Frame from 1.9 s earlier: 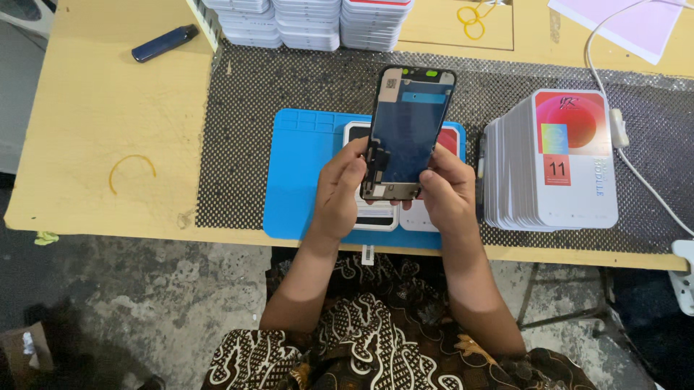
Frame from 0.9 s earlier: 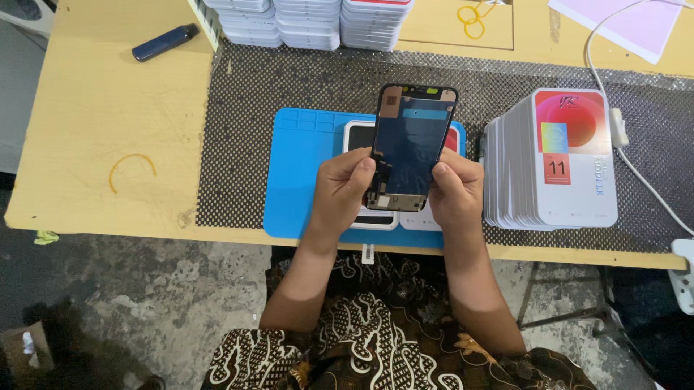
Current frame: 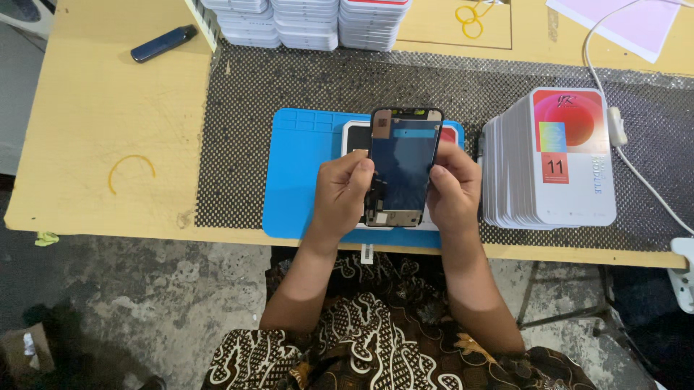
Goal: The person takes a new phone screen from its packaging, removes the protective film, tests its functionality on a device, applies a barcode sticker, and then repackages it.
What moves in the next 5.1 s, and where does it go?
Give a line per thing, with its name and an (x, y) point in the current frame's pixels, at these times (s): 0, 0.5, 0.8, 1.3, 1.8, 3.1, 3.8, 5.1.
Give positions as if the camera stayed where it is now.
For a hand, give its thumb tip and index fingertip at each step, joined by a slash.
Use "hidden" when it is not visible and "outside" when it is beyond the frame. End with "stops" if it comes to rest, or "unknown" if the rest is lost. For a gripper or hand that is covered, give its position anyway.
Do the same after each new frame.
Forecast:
phone screen assembly: (401, 168) (397, 166) (396, 170) (392, 186) (394, 184) (432, 165) (401, 143) (395, 154)
left hand: (363, 169)/(382, 189) (364, 171)/(371, 141) (365, 173)/(373, 145) (362, 179)/(378, 141) (366, 180)/(377, 136) (313, 162)/(394, 159) (363, 189)/(365, 174) (346, 194)/(342, 166)
right hand: (433, 176)/(423, 154) (427, 181)/(451, 128) (428, 182)/(439, 137) (418, 200)/(424, 137) (418, 198)/(430, 133) (469, 167)/(469, 166) (472, 141)/(471, 126) (466, 203)/(462, 204)

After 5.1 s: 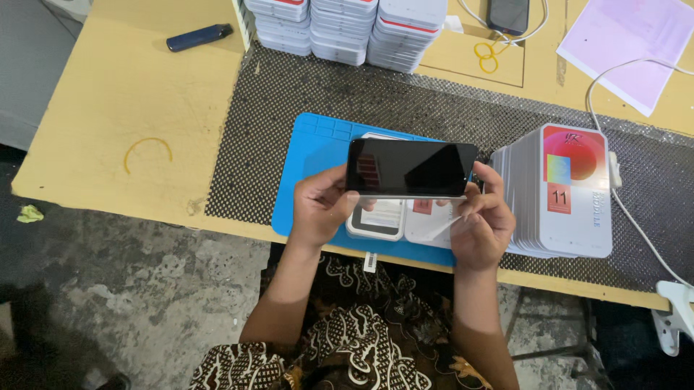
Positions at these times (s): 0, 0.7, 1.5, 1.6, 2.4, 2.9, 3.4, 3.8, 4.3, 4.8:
phone screen assembly: (411, 168) (414, 168) (419, 169) (419, 169) (410, 178) (404, 181) (409, 187) (407, 195) stops
left hand: (361, 200)/(360, 173) (361, 194)/(363, 171) (366, 192)/(368, 170) (365, 193)/(369, 173) (349, 190)/(361, 172) (343, 187)/(357, 171) (353, 193)/(365, 176) (354, 178)/(366, 189) (354, 181)/(357, 193) (352, 180)/(357, 190)
right hand: (472, 223)/(468, 224) (472, 227)/(470, 225) (482, 214)/(482, 214) (485, 213)/(484, 213) (477, 201)/(482, 202) (469, 208)/(467, 212) (475, 208)/(471, 211) (477, 201)/(471, 206) (481, 196)/(477, 200) (483, 197)/(479, 202)

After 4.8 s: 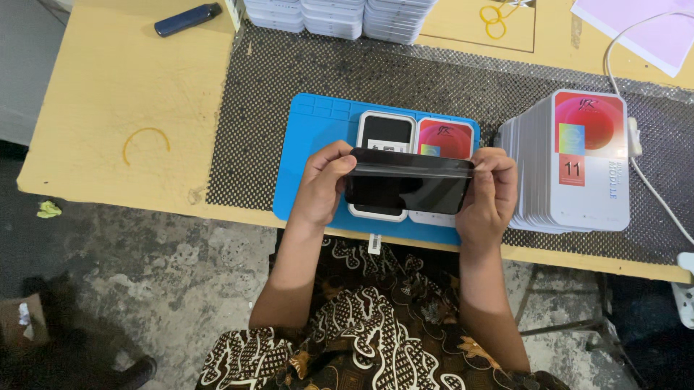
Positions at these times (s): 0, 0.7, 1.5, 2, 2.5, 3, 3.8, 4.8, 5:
phone screen assembly: (410, 181) (414, 180) (407, 179) (409, 177) (405, 165) (412, 148) (434, 126) (428, 138) (429, 138)
left hand: (352, 163)/(358, 173) (357, 164)/(361, 178) (356, 162)/(359, 175) (356, 163)/(361, 175) (349, 161)/(356, 172) (362, 170)/(369, 176) (385, 149)/(387, 160) (383, 165)/(384, 165) (383, 164)/(385, 166)
right hand: (488, 174)/(485, 179) (493, 174)/(487, 184) (494, 194)/(486, 205) (494, 190)/(488, 202) (504, 197)/(500, 204) (445, 220)/(440, 195) (410, 223)/(411, 163) (405, 230)/(400, 174) (405, 232)/(402, 174)

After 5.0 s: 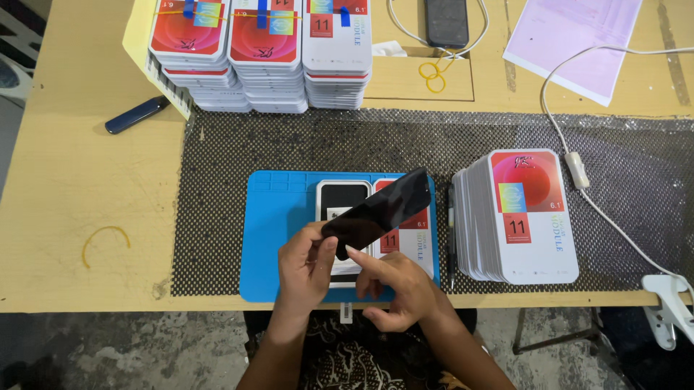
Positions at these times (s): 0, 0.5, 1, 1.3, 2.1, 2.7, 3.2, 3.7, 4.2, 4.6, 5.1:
phone screen assembly: (376, 212) (376, 215) (366, 205) (384, 218) (369, 216) (366, 232) (366, 230) (363, 230) (364, 223) (373, 226) (369, 227)
left hand: (333, 247)/(338, 244) (329, 244)/(338, 240) (311, 244)/(319, 240) (349, 266)/(332, 232) (364, 274)/(351, 230) (347, 214)/(354, 224) (370, 220)/(351, 223) (387, 232)/(348, 217) (389, 240)/(342, 214) (368, 251)/(364, 229) (336, 229)/(350, 229)
right hand: (363, 315)/(351, 259) (361, 316)/(348, 254) (405, 259)/(402, 252) (439, 225)/(428, 198) (372, 242)/(364, 229) (372, 253)/(364, 247) (370, 253)/(361, 249) (364, 253)/(355, 251) (373, 253)/(367, 254) (381, 250)/(375, 249) (375, 253)/(368, 250)

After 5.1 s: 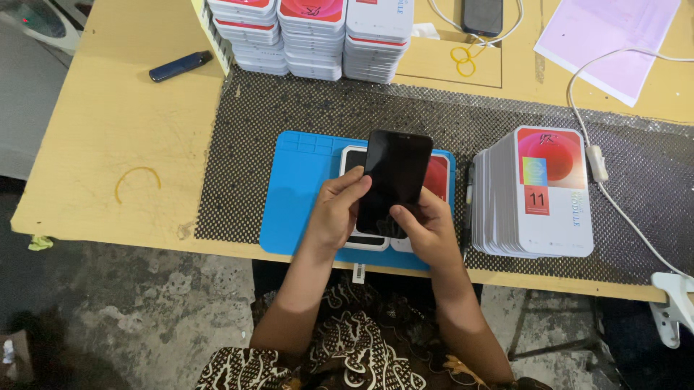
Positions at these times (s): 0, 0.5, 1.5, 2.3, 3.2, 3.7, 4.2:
phone screen assembly: (394, 184) (420, 167) (375, 154) (387, 199) (392, 201) (392, 202) (400, 207)
left hand: (362, 184)/(376, 185) (380, 200)/(384, 167) (379, 194)/(384, 153) (371, 225)/(386, 205) (376, 225)/(392, 215) (376, 226)/(390, 213) (389, 227)/(407, 218)
right hand: (397, 211)/(390, 206) (418, 193)/(413, 182) (384, 214)/(390, 178) (443, 196)/(436, 183) (449, 194)/(438, 182) (451, 193)/(438, 184) (441, 194)/(444, 196)

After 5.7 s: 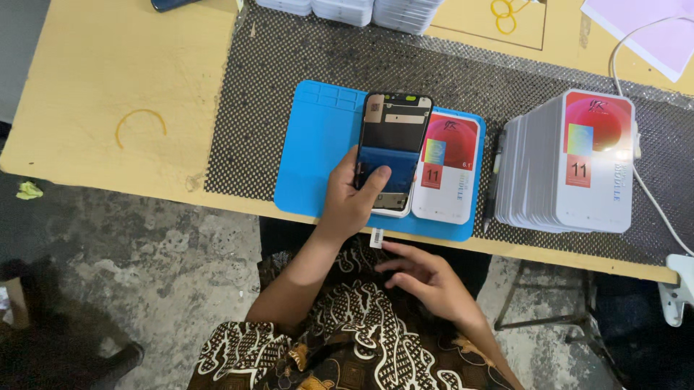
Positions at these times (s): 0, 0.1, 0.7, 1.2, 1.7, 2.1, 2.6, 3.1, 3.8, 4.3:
phone screen assembly: (391, 151) (391, 150) (392, 153) (401, 156) (401, 154) (410, 171) (396, 164) stops
white barcode sticker: (376, 237) (376, 237) (432, 243) (412, 159) (409, 150) (405, 153) stops
pen with black grip: (494, 179) (494, 179) (494, 179) (494, 179) (494, 179) (494, 179) (494, 179) (522, 178) (562, 178) (616, 226)
left hand: (386, 172)/(393, 151) (386, 172)/(393, 149) (389, 173)/(395, 146) (394, 184)/(400, 175) (394, 182)/(400, 177) (402, 194)/(406, 187) (394, 184)/(398, 178) (392, 189)/(397, 172) (393, 186)/(402, 171) (395, 181)/(403, 171)
right hand: (396, 279)/(383, 252) (393, 275)/(378, 248) (450, 273)/(430, 265) (406, 170)/(420, 155) (403, 158)/(426, 139) (408, 160)/(471, 103) (440, 204)/(468, 161) (484, 200)/(482, 153) (474, 207)/(551, 140) (505, 237)/(641, 192)

